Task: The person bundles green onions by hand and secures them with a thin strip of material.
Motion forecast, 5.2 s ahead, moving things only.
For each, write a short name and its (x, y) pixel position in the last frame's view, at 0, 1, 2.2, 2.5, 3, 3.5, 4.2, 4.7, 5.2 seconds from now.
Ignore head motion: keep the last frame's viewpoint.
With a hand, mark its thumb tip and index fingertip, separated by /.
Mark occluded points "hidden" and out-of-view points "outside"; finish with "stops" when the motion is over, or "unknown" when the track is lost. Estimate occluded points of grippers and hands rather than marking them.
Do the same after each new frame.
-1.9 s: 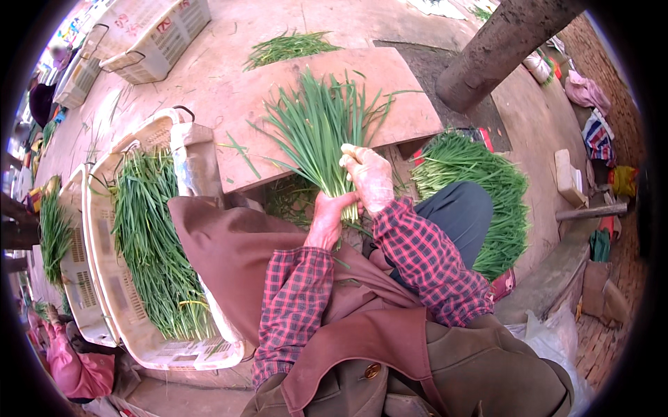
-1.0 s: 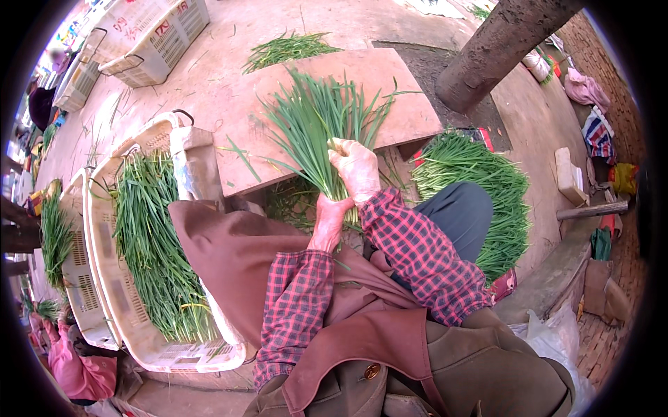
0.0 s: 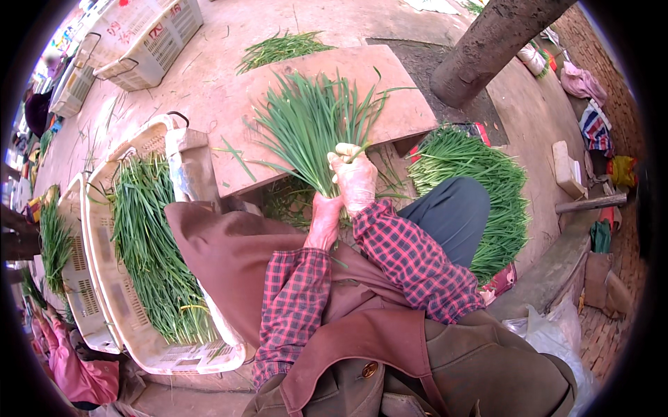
left hand: (350, 190)/(343, 174) (349, 196)/(343, 177) (331, 174)/(342, 174) (330, 175)/(337, 177) (330, 173)/(340, 174) (340, 176)/(343, 176) (347, 191)/(343, 177) stops
right hand: (330, 156)/(339, 150) (321, 149)/(326, 141) (351, 197)/(350, 200) (400, 218)/(397, 224) (337, 216)/(336, 207) (338, 204)/(333, 205) (341, 179)/(347, 180) (346, 178)/(344, 183) (339, 174)/(337, 172)

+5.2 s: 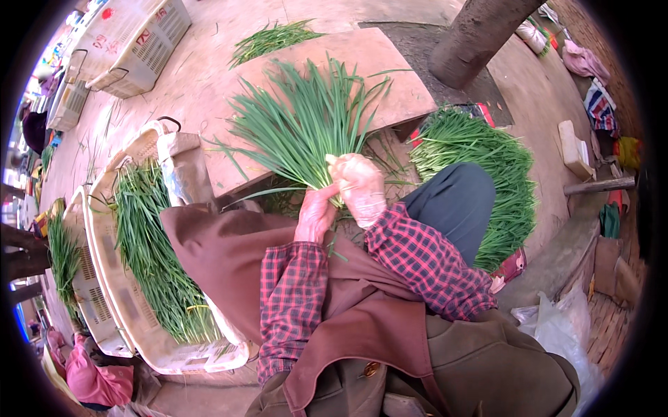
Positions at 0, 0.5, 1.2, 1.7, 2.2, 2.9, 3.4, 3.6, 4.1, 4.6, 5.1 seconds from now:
bunch of green onions: (312, 130) (312, 125) (314, 125) (314, 119) (316, 122) (316, 128) (315, 128) (316, 124) (315, 127) (322, 128) (327, 125)
left hand: (341, 182)/(336, 165) (336, 176)/(329, 163) (336, 178)/(337, 172) (336, 176)/(332, 165) (347, 183)/(339, 162) (331, 172)/(335, 167) (342, 174)/(336, 163) (342, 182)/(334, 162) (348, 180)/(341, 167) (353, 182)/(344, 167) (361, 183)/(333, 160)
right hand: (334, 166)/(333, 164) (319, 168)/(320, 163) (323, 190)/(323, 180) (313, 180)/(313, 176) (323, 170)/(322, 161) (366, 173)/(365, 168) (332, 165)/(329, 157) (323, 164)/(321, 157) (343, 141)/(339, 141) (347, 171)/(357, 170) (336, 172)/(360, 159)

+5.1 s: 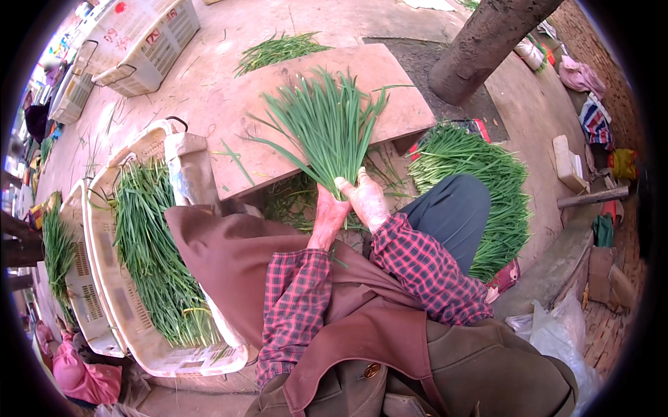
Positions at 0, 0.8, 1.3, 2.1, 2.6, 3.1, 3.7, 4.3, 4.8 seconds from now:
left hand: (362, 192)/(335, 169) (356, 190)/(332, 168) (352, 191)/(343, 172) (356, 193)/(353, 181) (356, 192)/(351, 180) (355, 192)/(352, 182) (357, 193)/(352, 184) (357, 193)/(353, 184) (344, 179)/(351, 180)
right hand: (339, 181)/(360, 169) (333, 183)/(356, 174) (348, 175)/(357, 171) (359, 168)/(365, 153) (340, 162)/(343, 148) (339, 164)/(336, 159) (334, 138)/(330, 131) (338, 137)/(335, 139) (380, 157)/(371, 159)

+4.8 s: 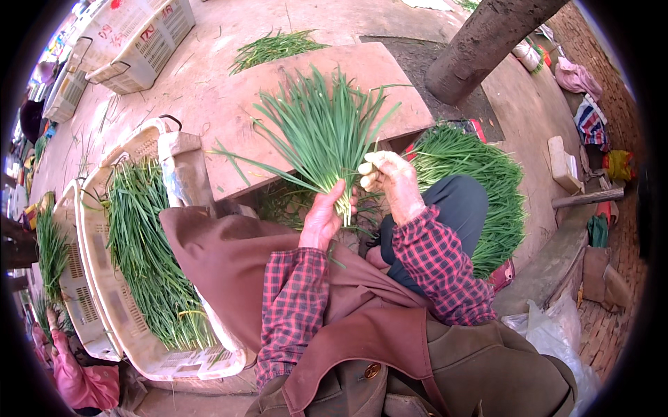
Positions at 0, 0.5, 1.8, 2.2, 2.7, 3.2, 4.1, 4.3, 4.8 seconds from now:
bunch of green onions: (326, 139) (322, 136) (315, 132) (330, 134) (310, 164) (291, 279) (299, 289) stops
left hand: (340, 180)/(347, 180) (338, 179)/(340, 180) (331, 186)/(333, 180) (346, 191)/(345, 189) (325, 248)/(321, 236) (296, 365)/(288, 356) (295, 361)/(291, 354) (292, 361)/(290, 349) (259, 353)/(276, 339)
right hand: (378, 157)/(369, 159) (360, 230)/(354, 232) (304, 192)/(313, 189) (358, 189)/(354, 192) (395, 166)/(386, 163) (352, 262)/(355, 239) (317, 233)/(322, 215) (302, 267)/(316, 245) (295, 203)/(282, 181)

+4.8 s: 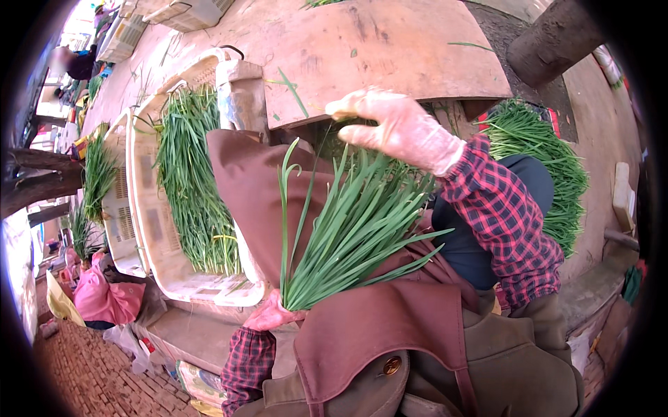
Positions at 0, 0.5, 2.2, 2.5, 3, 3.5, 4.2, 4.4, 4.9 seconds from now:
bunch of green onions: (339, 231) (340, 235) (347, 239) (346, 245) (344, 241) (345, 243) (346, 245) stops
left hand: (280, 290)/(301, 279) (286, 288)/(301, 281) (286, 294)/(298, 285) (281, 293)/(297, 285) (285, 299)/(294, 293) (296, 314)/(299, 307) (296, 310)/(294, 304) (296, 309)/(295, 304) (293, 302)/(290, 304)
right hand: (348, 134)/(338, 110) (317, 125)/(312, 131) (351, 102)/(360, 115) (367, 179)/(372, 168) (366, 127)/(365, 136) (386, 164)/(393, 151) (383, 163)/(382, 162) (401, 199)/(393, 189) (373, 179)/(368, 186)

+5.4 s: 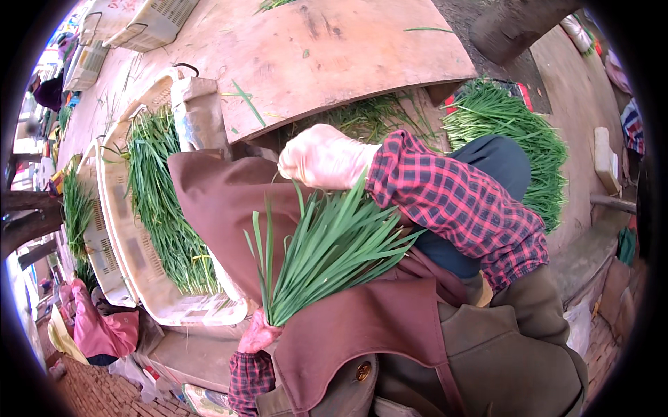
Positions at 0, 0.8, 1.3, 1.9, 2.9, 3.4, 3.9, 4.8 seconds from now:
bunch of green onions: (320, 253) (298, 223) (296, 224) (300, 223) (306, 243) (309, 248) (313, 244) (307, 248)
left hand: (282, 325)/(281, 318) (292, 314)/(287, 311) (291, 314)/(288, 311) (287, 319)/(283, 312) (284, 323)/(282, 307) (257, 302)/(270, 295) (263, 311)/(270, 300) (267, 305)/(276, 294)
right hand: (285, 178)/(289, 173) (314, 247)/(308, 230) (305, 247)/(300, 229) (287, 233)/(296, 232) (330, 140)/(327, 149) (322, 194)/(320, 179) (325, 117)/(325, 121) (306, 196)/(322, 184)

